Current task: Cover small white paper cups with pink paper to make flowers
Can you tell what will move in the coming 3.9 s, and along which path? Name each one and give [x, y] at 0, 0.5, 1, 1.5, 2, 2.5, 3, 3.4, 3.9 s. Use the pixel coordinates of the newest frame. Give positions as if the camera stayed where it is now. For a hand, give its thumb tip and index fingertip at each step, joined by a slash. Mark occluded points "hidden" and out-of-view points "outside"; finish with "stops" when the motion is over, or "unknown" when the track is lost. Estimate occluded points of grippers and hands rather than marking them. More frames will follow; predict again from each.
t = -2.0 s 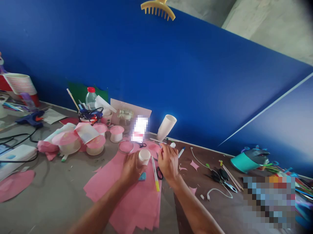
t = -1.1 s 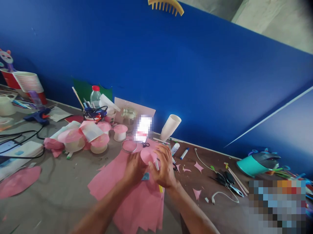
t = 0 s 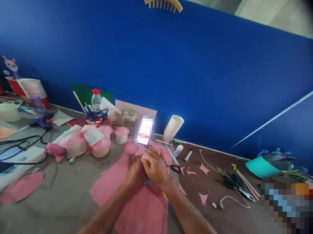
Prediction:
right hand: [143, 158]/[140, 152] [147, 156]/[145, 149] [143, 159]/[140, 153] [151, 154]/[151, 143] [143, 160]/[143, 149] [147, 158]/[147, 146] [145, 159]/[146, 148] [148, 161]/[149, 151] [148, 163]/[148, 154]

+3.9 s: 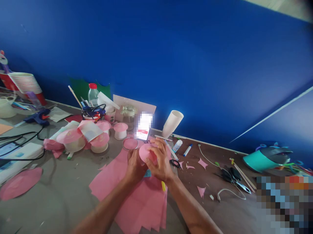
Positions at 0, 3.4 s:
pink paper circle: [147, 153] [153, 147]
right hand: [147, 158]/[147, 150] [158, 153]/[156, 135]

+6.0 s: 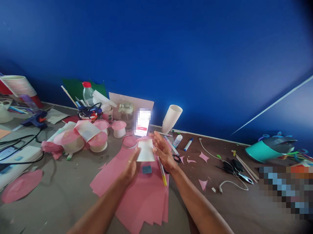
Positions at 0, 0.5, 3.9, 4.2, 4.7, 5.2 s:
small white paper cup: [145, 151] [143, 152] [149, 161] stops
pink paper circle: [145, 138] [144, 144] [149, 151] stops
white marker with yellow end: [161, 170] [161, 170] [170, 161] [161, 168] [156, 164] [157, 162]
left hand: [138, 146]/[145, 145] [148, 151]/[143, 142] [134, 152]/[133, 149] [163, 178]/[166, 170] [166, 175]/[170, 181] [166, 177]/[167, 186]
right hand: [154, 148]/[154, 131] [154, 146]/[151, 135] [178, 180]/[176, 168] [172, 190]/[168, 178] [167, 188]/[162, 199] [167, 190]/[156, 197]

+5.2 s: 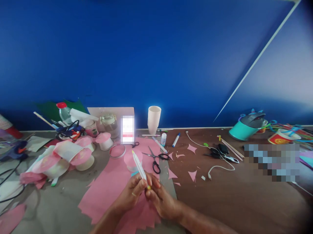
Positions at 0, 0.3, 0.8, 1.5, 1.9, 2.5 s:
white marker with yellow end: [139, 167] [114, 154] [147, 166] [153, 166] [159, 170] [153, 165]
yellow marker cap: [149, 187] [146, 193] [161, 161] [171, 156] [169, 158] [165, 162]
left hand: [146, 179]/[150, 188] [124, 162]/[129, 169] [148, 177]/[153, 186] [155, 178]/[155, 175] [157, 181]/[158, 181] [153, 174]/[153, 179]
right hand: [148, 192]/[143, 202] [145, 197]/[139, 201] [160, 162]/[153, 160] [168, 154]/[168, 154] [170, 153]/[169, 157] [163, 159]/[163, 164]

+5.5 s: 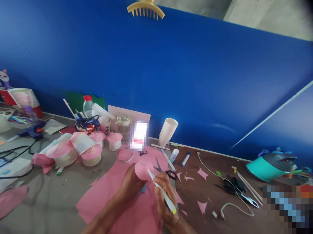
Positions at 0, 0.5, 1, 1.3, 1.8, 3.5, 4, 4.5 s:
white marker with yellow end: [162, 192] [162, 187] [167, 191] [164, 192] [161, 187] [170, 179] [164, 183] [160, 186]
right hand: [159, 188]/[154, 183] [158, 182]/[152, 180] [162, 184]/[158, 185] [159, 184]/[155, 182] [155, 178]/[152, 179] [166, 175]/[163, 163] [156, 180]/[158, 166] [153, 181]/[152, 168]

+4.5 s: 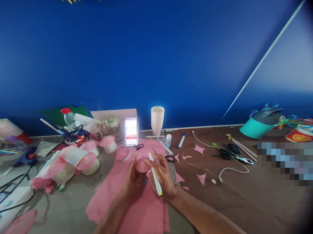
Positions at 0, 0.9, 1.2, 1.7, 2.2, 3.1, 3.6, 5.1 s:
white marker with yellow end: [155, 174] [160, 165] [159, 163] [159, 162] [161, 159] [159, 160] [159, 160] [163, 160]
left hand: [145, 170]/[139, 155] [144, 166]/[140, 155] [144, 166]/[138, 153] [145, 168]/[136, 153] [146, 170]/[136, 153] [147, 170]/[144, 157] [151, 175]/[144, 156] [148, 170]/[144, 156]
right hand: [149, 171]/[143, 161] [154, 164]/[151, 151] [152, 163]/[151, 150] [152, 160]/[151, 150] [152, 156]/[151, 152] [151, 157]/[151, 154] [151, 158]/[151, 154] [154, 157]/[154, 149]

